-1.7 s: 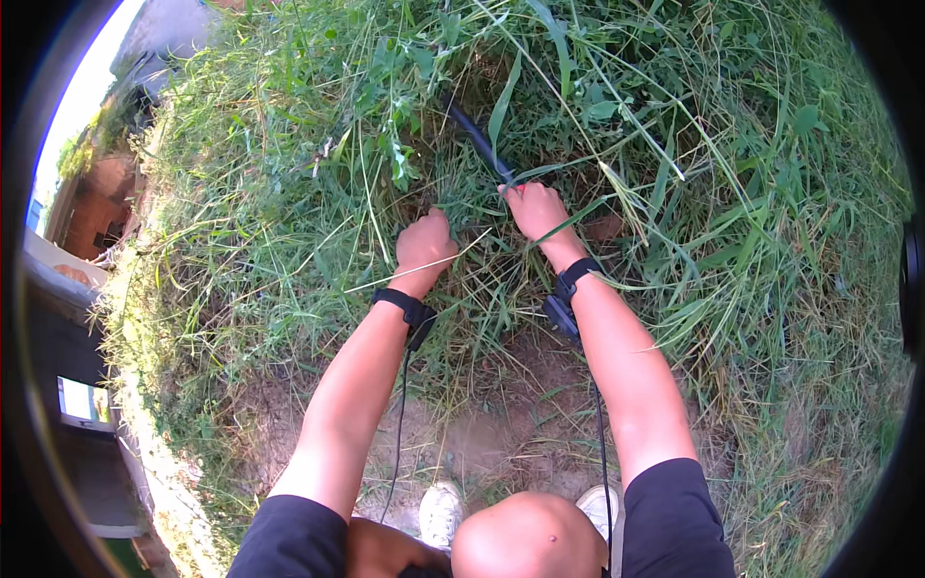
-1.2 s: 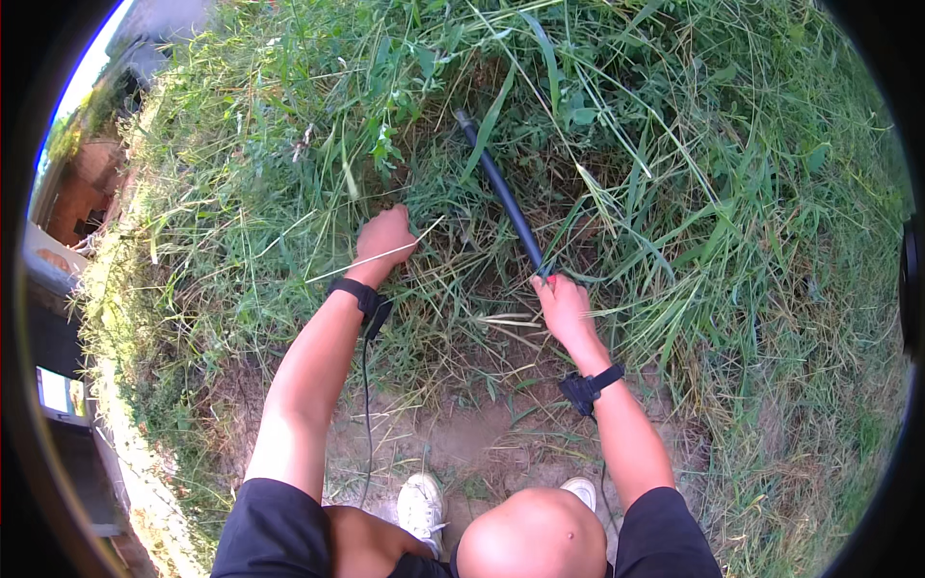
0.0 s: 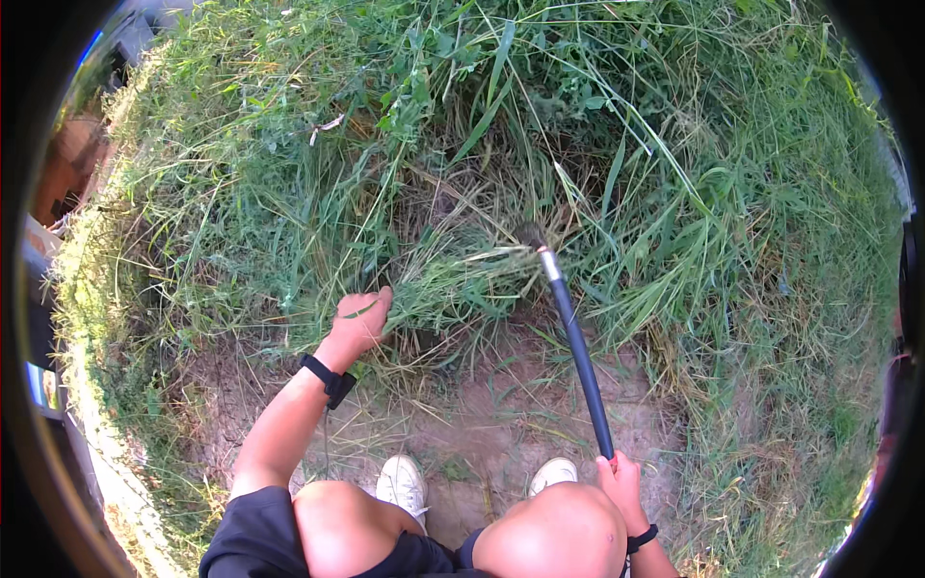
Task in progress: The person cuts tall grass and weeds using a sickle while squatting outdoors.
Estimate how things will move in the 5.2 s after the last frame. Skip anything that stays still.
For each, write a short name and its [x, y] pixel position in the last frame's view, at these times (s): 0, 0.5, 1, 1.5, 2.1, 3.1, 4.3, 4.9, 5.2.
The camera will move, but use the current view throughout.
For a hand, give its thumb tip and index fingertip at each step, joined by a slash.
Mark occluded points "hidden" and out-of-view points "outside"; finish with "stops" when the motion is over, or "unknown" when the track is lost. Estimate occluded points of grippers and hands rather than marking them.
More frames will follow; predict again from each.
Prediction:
sickle with black and red handle: [578, 347] [478, 196] [463, 204] [627, 425] [590, 301] [629, 372] outside [716, 507] [694, 460]
bunch of green grass: [441, 286] [439, 293] [445, 311] [484, 350] [479, 360] [502, 329] [770, 461] [707, 539] [707, 539]
left hand: [378, 318]/[378, 303] [382, 321]/[383, 311] [394, 344]/[397, 331] [403, 348]/[421, 333] [421, 406]/[426, 343] [430, 306]/[458, 278] [737, 567]/outside [629, 382]/[642, 372] [562, 359]/[584, 337]
right hand: [595, 460]/[604, 471] [513, 259]/[529, 282] [498, 270]/[513, 282] [643, 519]/[651, 528] [621, 420]/[628, 432] [633, 474]/[632, 493] outside [650, 564]/[638, 572] [655, 527]/[647, 537]

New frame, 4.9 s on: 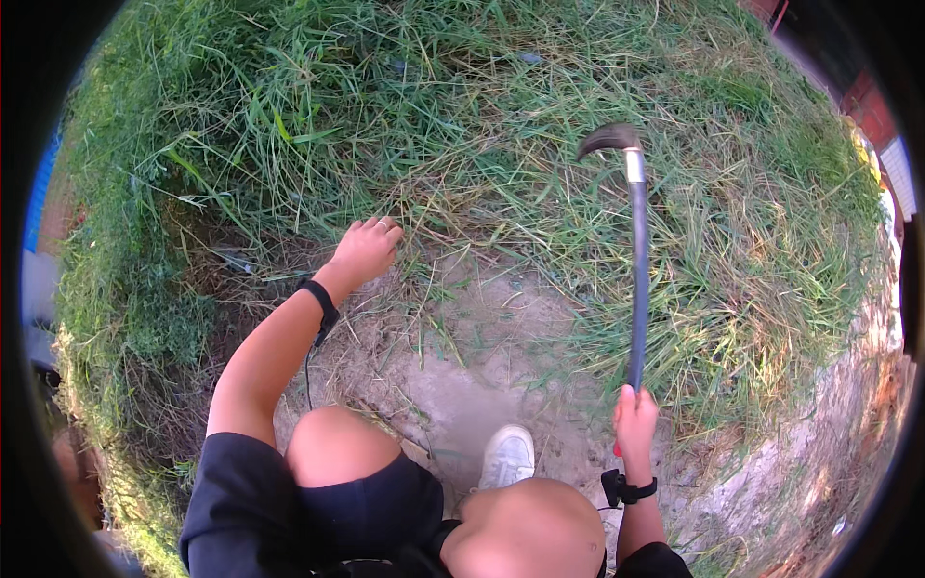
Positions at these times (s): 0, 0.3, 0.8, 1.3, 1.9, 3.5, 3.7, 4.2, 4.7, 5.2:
sickle with black and red handle: [640, 275] [568, 256] [704, 279] [569, 208] [337, 260] [269, 300] [268, 308] [288, 289] [289, 278] [296, 273]
bunch of leafy weeds with long dry stem: hidden hidden hidden [180, 317] [180, 317] [180, 317] [167, 304] [154, 280] [171, 286] [186, 328]
left hand: [389, 252]/[395, 236] [326, 283]/[323, 257] [281, 292]/[272, 276] [234, 301]/[221, 281] [222, 367]/[202, 354] [141, 308]/[122, 290] [174, 327]/[152, 319] [147, 298]/[132, 296] [143, 263]/[154, 270] [173, 320]/[157, 321]
right hand: [623, 387]/[622, 404] [595, 347]/[605, 362] [723, 386]/[726, 406] [647, 357]/[669, 347] [388, 284]/[398, 271] [330, 321]/[345, 312] [326, 326]/[341, 317] [339, 316]/[354, 309] [344, 317]/[357, 313] [349, 317]/[361, 314]

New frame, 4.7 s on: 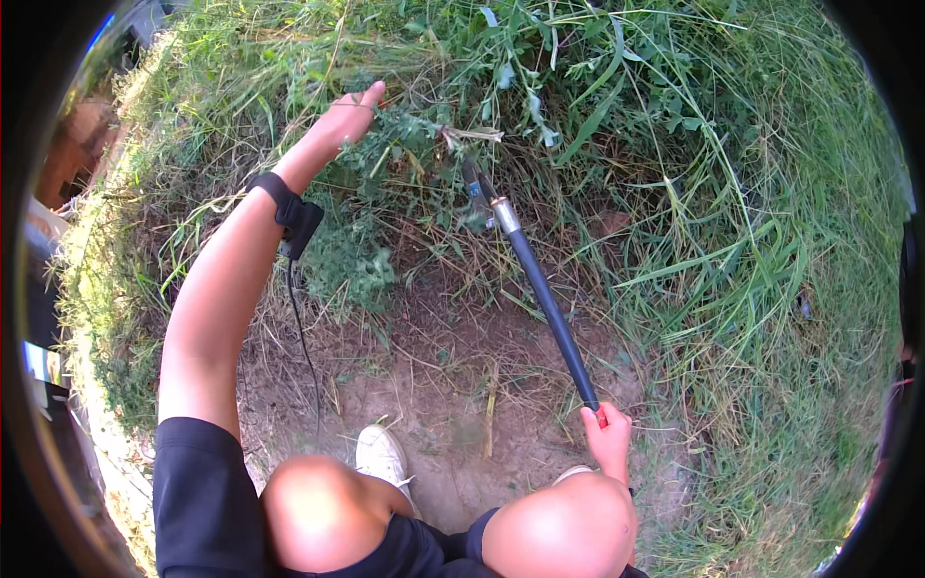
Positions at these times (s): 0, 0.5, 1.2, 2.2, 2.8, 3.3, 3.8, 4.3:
sickle with black and red handle: [546, 301] [559, 304] [540, 295] [368, 94] [390, 147] [385, 154] [384, 152] [383, 129]
bunch of leafy weeds with long dry stem: [390, 144] [348, 198] [346, 205] [327, 232] [322, 247] [331, 244] [334, 253] [339, 243]
left hand: [387, 81]/[380, 96] [341, 173]/[314, 149] [322, 215]/[318, 220] [317, 257]/[317, 259] [312, 280]/[312, 279] [324, 277]/[325, 278] stops
right hand: [583, 411]/[595, 417] [588, 415]/[597, 421] [610, 399]/[628, 397] [415, 150]/[446, 177] [424, 196]/[446, 208] [420, 197]/[442, 214] [420, 231]/[427, 225] [413, 185]/[431, 199]

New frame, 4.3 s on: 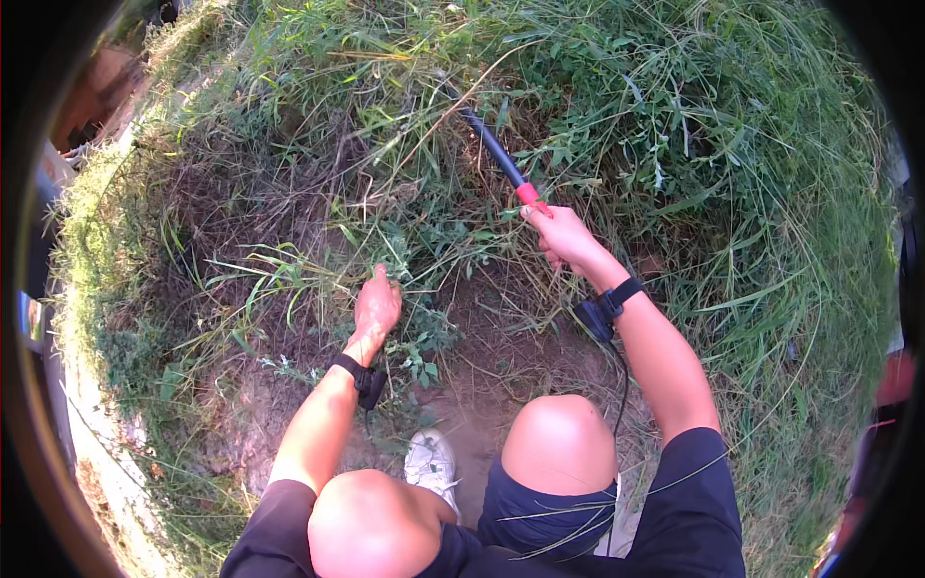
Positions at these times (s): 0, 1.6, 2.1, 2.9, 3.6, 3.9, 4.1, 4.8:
sickle with black and red handle: [496, 150] [497, 189] [509, 108] [523, 176] [504, 166] [519, 201] [520, 192] [604, 279]
bunch of leafy weeds with long dry stem: [405, 246] [408, 257] [410, 258] [410, 257] [418, 250] [407, 275] [417, 269] [463, 293]
left hand: [391, 278]/[382, 274] [391, 266]/[384, 270] [411, 282]/[401, 282] [417, 276]/[407, 279] [422, 269]/[414, 274] [401, 298]/[390, 295] [409, 296]/[401, 288] [454, 327]/[451, 320]
right hand: [518, 209]/[529, 225] [538, 262]/[542, 275] [534, 181]/[536, 206] [585, 285]/[591, 297] [549, 266]/[557, 276] [574, 305]/[583, 314] [569, 301]/[578, 307] [643, 404]/[648, 407]

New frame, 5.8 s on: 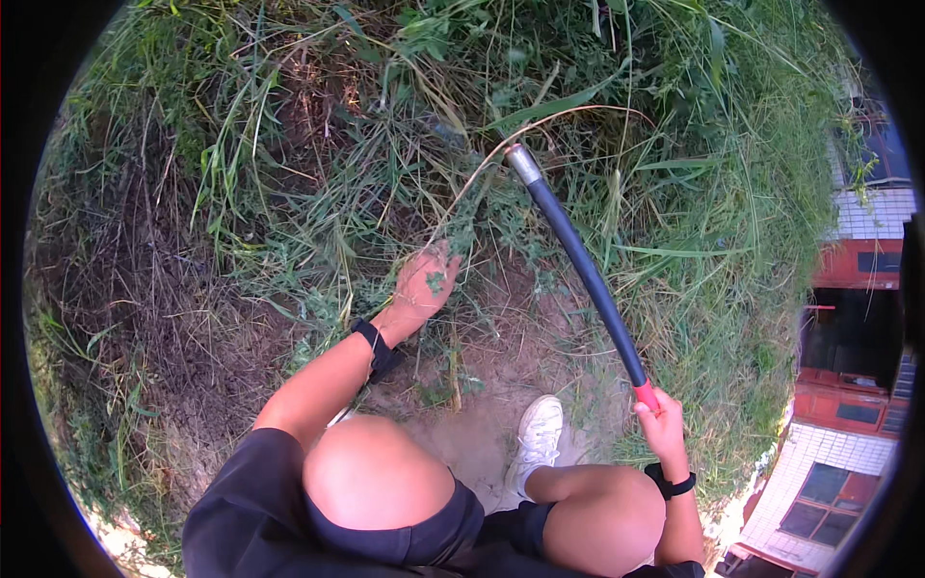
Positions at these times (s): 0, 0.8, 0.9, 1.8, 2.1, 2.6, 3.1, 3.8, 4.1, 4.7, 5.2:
sickle with black and red handle: [581, 263] [599, 389] [612, 410] [586, 423] [674, 403] [723, 502] [647, 355] [595, 349] [601, 349] [597, 329] [558, 167]
bunch of leafy weeds with long dry stem: [419, 238] [510, 284] [530, 278] [622, 306] [627, 326] [718, 423] hidden hidden hidden hidden hidden
bunch of long green and yellow grass stalks: hidden hidden hidden hidden hidden hidden [446, 133] [446, 133] [464, 135] [462, 160] [461, 174]
left hand: [459, 267]/[453, 259] [567, 322]/[570, 309] [591, 332]/[602, 325] [588, 265]/[588, 268] [607, 263]/[603, 258] [530, 250]/[529, 236] [465, 263]/[495, 241] [425, 174]/[458, 158] [461, 141]/[486, 122] [431, 167]/[431, 149] [401, 170]/[400, 162]
right hand: [632, 407]/[643, 411] [628, 479]/[641, 480] [637, 495]/[649, 497] [636, 489]/[650, 491] [681, 473]/[690, 478] [684, 539]/[670, 548] [627, 445]/[622, 452] [549, 436]/[548, 444] [559, 441]/[560, 450] [565, 434]/[570, 440] [610, 325]/[623, 329]

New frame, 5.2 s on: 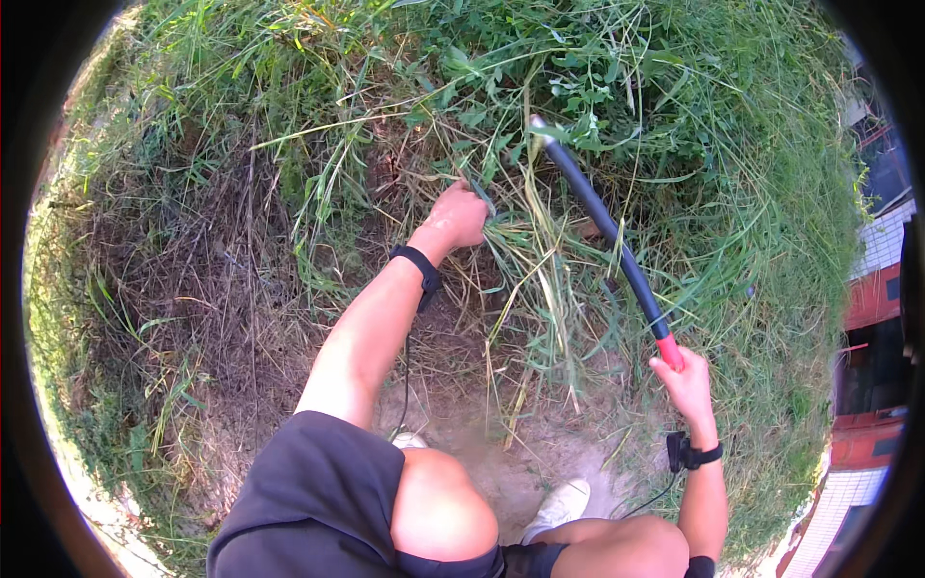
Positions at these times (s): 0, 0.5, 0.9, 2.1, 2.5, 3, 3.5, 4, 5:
sickle with black and red handle: [607, 228] [490, 93] [528, 160] [502, 162] [491, 188] [566, 298] [478, 248] [603, 325] [636, 372]
bunch of long green and yellow grass stalks: [520, 238] [502, 236] [481, 244] [441, 263] [434, 267] [425, 329] [440, 328] [484, 366] [506, 361]
left hand: [475, 229]/[473, 222] [455, 227]/[453, 224] [442, 240]/[439, 233] [411, 266]/[408, 261] [409, 270]/[406, 263] [406, 336]/[394, 330] [409, 335]/[405, 329] [450, 380]/[450, 372] [491, 383]/[489, 380]
right hand: [654, 364]/[665, 368] [534, 151]/[544, 187] [550, 198]/[561, 231] [567, 261]/[570, 292] [552, 257]/[555, 289] [614, 389]/[612, 411] [571, 336]/[578, 363] [641, 430]/[640, 452] [683, 467]/[675, 479]

